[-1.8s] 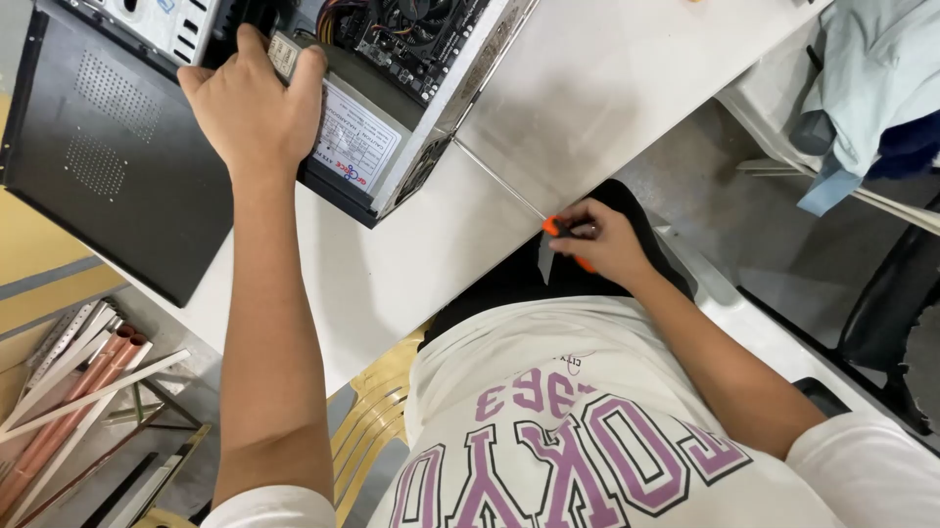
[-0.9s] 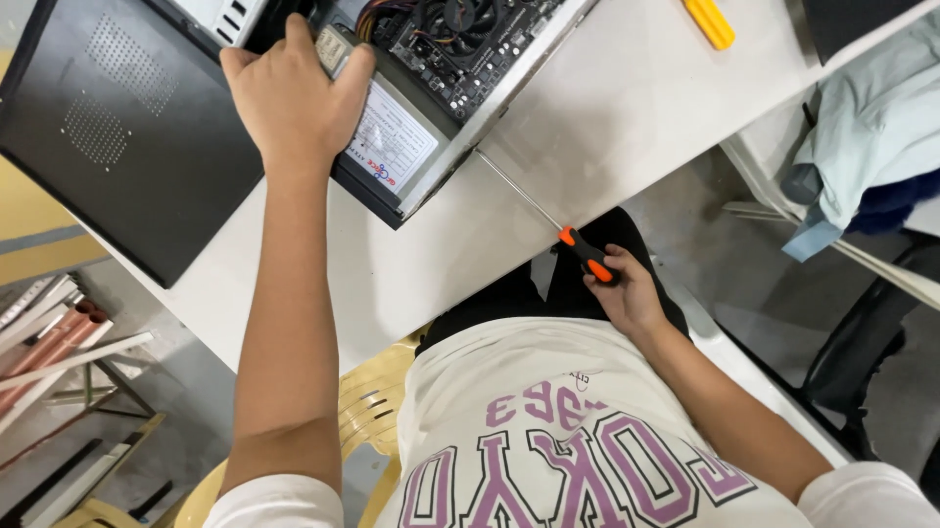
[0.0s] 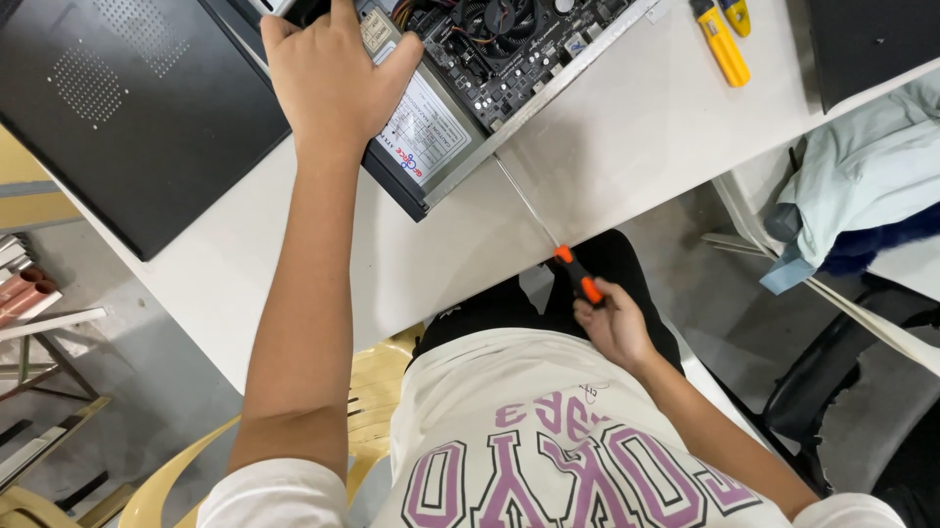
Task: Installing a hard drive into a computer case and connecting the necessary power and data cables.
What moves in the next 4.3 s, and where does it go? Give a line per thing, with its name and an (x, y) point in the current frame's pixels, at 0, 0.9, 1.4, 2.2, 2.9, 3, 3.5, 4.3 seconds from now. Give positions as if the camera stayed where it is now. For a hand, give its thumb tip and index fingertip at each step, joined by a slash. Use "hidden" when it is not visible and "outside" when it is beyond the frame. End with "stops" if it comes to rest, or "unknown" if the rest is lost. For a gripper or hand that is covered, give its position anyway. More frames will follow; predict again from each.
left hand: (401, 35)/(351, 35) (408, 31)/(350, 31) (407, 34)/(351, 19) (412, 33)/(349, 16) (416, 34)/(349, 26) (413, 33)/(348, 30) (410, 37)/(341, 15) (410, 36)/(346, 21)
right hand: (596, 282)/(600, 292) (605, 260)/(588, 284) (593, 267)/(574, 302) (594, 267)/(572, 289) (592, 268)/(563, 290) (583, 288)/(579, 286) (597, 267)/(573, 278) (603, 280)/(578, 276)

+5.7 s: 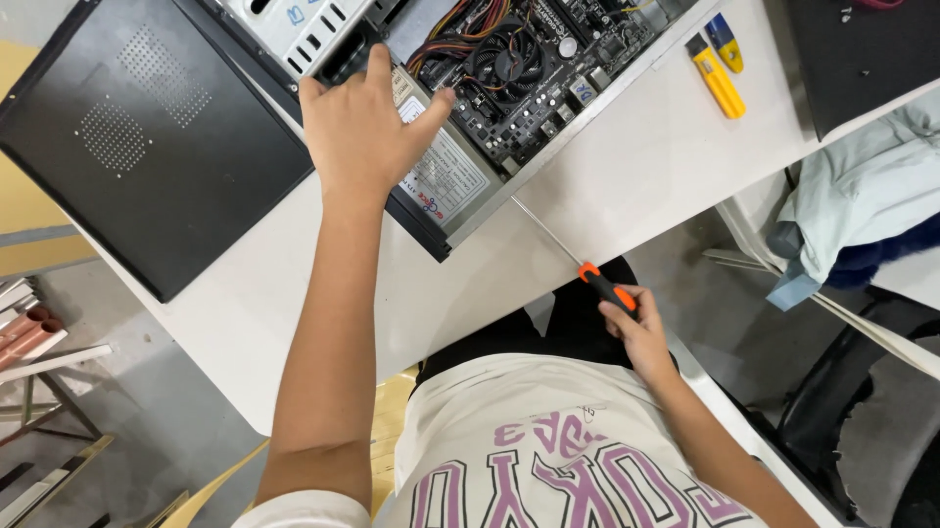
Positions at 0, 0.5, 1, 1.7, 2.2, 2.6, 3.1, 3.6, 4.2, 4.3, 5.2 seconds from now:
orange and black screwdriver: (580, 264) (576, 266) (575, 268) (572, 270) (575, 267) (571, 267) (571, 273) (706, 280) (778, 140) (819, 120) outside
open computer case: (448, 37) (448, 37) (448, 37) (448, 37) (448, 37) (448, 37) (448, 37) (448, 37) outside outside outside
left hand: (450, 91)/(377, 58) (444, 91)/(378, 55) (441, 92)/(378, 54) (450, 92)/(383, 61) (448, 88)/(375, 51) (447, 89)/(380, 64) (442, 81)/(386, 73) (374, 184)/(312, 170) (703, 117)/(698, 37) (753, 61)/outside (702, 52)/(687, 44)
right hand: (605, 305)/(613, 296) (611, 303)/(619, 308) (613, 303)/(615, 301) (620, 286)/(595, 321) (593, 300)/(613, 302) (600, 291)/(593, 310) (600, 281)/(582, 325) (685, 368)/(689, 319) (818, 191)/(826, 154) (861, 158)/(869, 127) outside

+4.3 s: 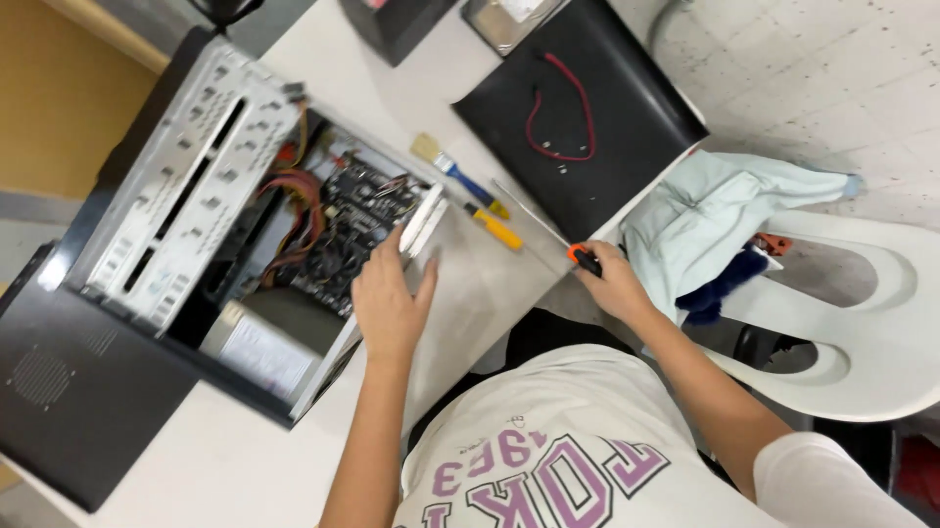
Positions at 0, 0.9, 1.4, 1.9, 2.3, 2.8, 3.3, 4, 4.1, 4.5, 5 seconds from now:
orange and black screwdriver: (561, 241) (615, 111) stops
open computer case: (257, 227) (262, 230) (272, 288) (279, 294) stops
multicolored power cable bundle: (297, 210) (297, 210) (297, 210) (337, 277) (351, 258) (351, 283) (307, 319) (205, 362) (182, 386) (140, 385) (172, 372)
left hand: (433, 261)/(399, 231) (401, 263)/(389, 262) (392, 374)/(389, 365) (378, 387)/(377, 377) (362, 301)/(297, 278) (332, 310)/(317, 286) (207, 382)/(204, 363) (85, 434)/(103, 468) (123, 475)/(54, 470) (208, 386)/(116, 432) (166, 379)/(135, 377)
right hand: (575, 270)/(576, 247) (571, 143)/(568, 119) (418, 234)/(402, 214) (301, 272)/(346, 219) (342, 281)/(333, 265) (360, 323)/(323, 282) (314, 318)/(313, 296) (117, 422)/(146, 394) (106, 453)/(113, 432) outside/(57, 403) (413, 84)/(419, 81)

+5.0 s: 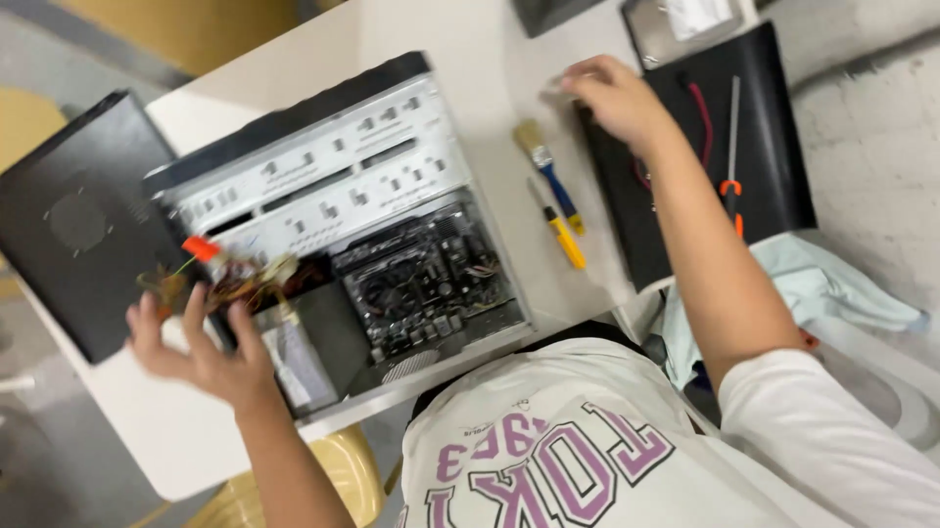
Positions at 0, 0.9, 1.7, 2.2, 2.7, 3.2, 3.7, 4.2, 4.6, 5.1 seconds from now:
silver hard drive: (679, 18) (683, 7) (616, 171) (618, 316) (535, 315) (435, 354) (437, 377) (406, 399) (394, 360) (380, 353)
small silver screw: (652, 207) (652, 207) (652, 207) (652, 207) (651, 204) (651, 193) (670, 246) (715, 374) hidden hidden
left hand: (233, 305)/(202, 292) (451, 270)/(446, 263) (519, 235)/(520, 196) (599, 304)/(655, 262) (502, 326)/(560, 239) (386, 370)/(436, 281) (391, 397)/(464, 305) (349, 416)/(431, 336) (319, 344)/(409, 321) (311, 347)/(337, 303)
right hand: (564, 83)/(568, 79) (640, 47)/outside (606, 251)/(618, 133) (715, 191)/(724, 167) (667, 209)/(668, 206) (655, 195)/(660, 187) (778, 364)/(814, 353) (688, 384)/(771, 354) (547, 317)/(539, 328) (433, 422)/(424, 364)

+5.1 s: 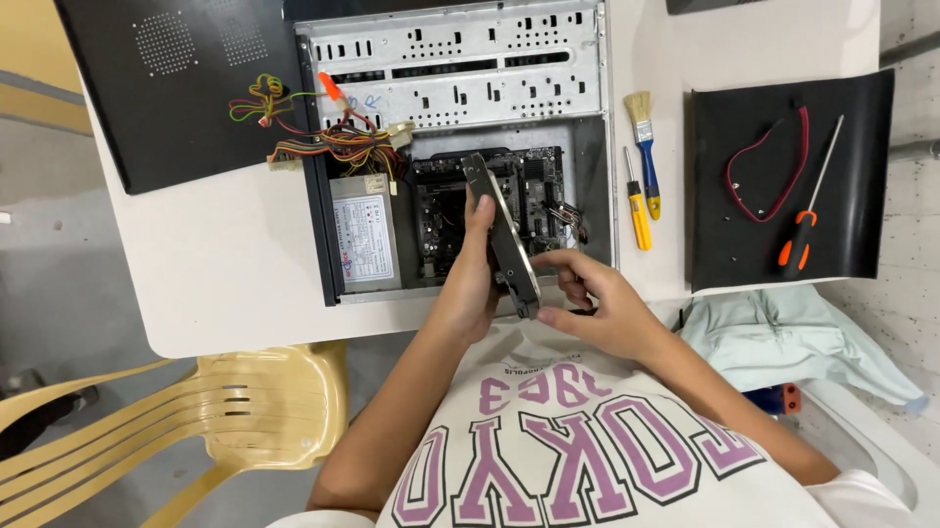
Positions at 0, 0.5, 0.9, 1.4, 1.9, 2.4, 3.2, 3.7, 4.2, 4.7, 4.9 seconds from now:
silver hard drive: (502, 238) (539, 272) (567, 280) (564, 279) (570, 282) (539, 284) (529, 229) (533, 189) (524, 199) (526, 186) (531, 182)
left hand: (490, 184)/(473, 179) (521, 217)/(541, 244) (565, 218)/(571, 248) (553, 223)/(570, 253) (545, 238)/(586, 247) (509, 249)/(560, 250) (532, 229)/(485, 227) (540, 195)/(504, 206) (546, 225)/(503, 222) (551, 203)/(507, 196) (551, 195)/(511, 176)
right hand: (535, 317)/(536, 264) (633, 277)/(611, 259) (665, 291)/(651, 264) (806, 269)/(726, 251) (835, 275)/(741, 250) (677, 329)/(640, 297) (546, 248)/(565, 262) (536, 232)/(560, 242) (522, 251)/(549, 242) (537, 222)/(557, 218) (529, 218)/(554, 213)

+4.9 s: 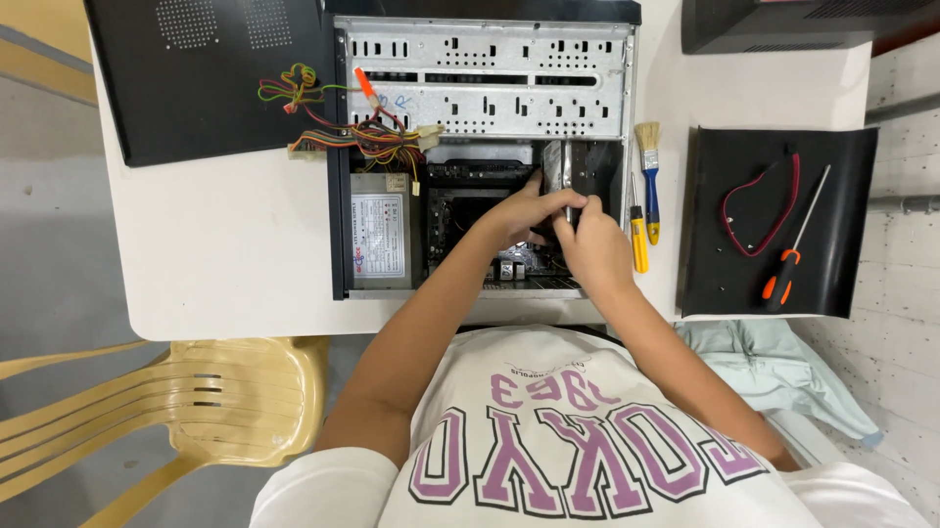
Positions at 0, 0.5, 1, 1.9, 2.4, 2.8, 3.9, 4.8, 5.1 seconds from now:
silver hard drive: (564, 183) (566, 173) (563, 167) (559, 169) (560, 177) (569, 183) (559, 177) (557, 148) (557, 147)
left hand: (589, 197)/(540, 176) (581, 181)/(533, 156) (581, 167)/(534, 148) (574, 168)/(534, 142) (575, 193)/(544, 165) (564, 192)/(552, 164) (553, 173)/(542, 151) (547, 136)/(552, 143) (542, 128)/(547, 137)
right hand: (560, 218)/(581, 216) (550, 196)/(575, 191) (557, 189)/(572, 190) (548, 190)/(557, 201) (539, 214)/(570, 214) (549, 220)/(567, 240) (545, 210)/(567, 226) (549, 151)/(566, 168) (548, 140)/(559, 162)

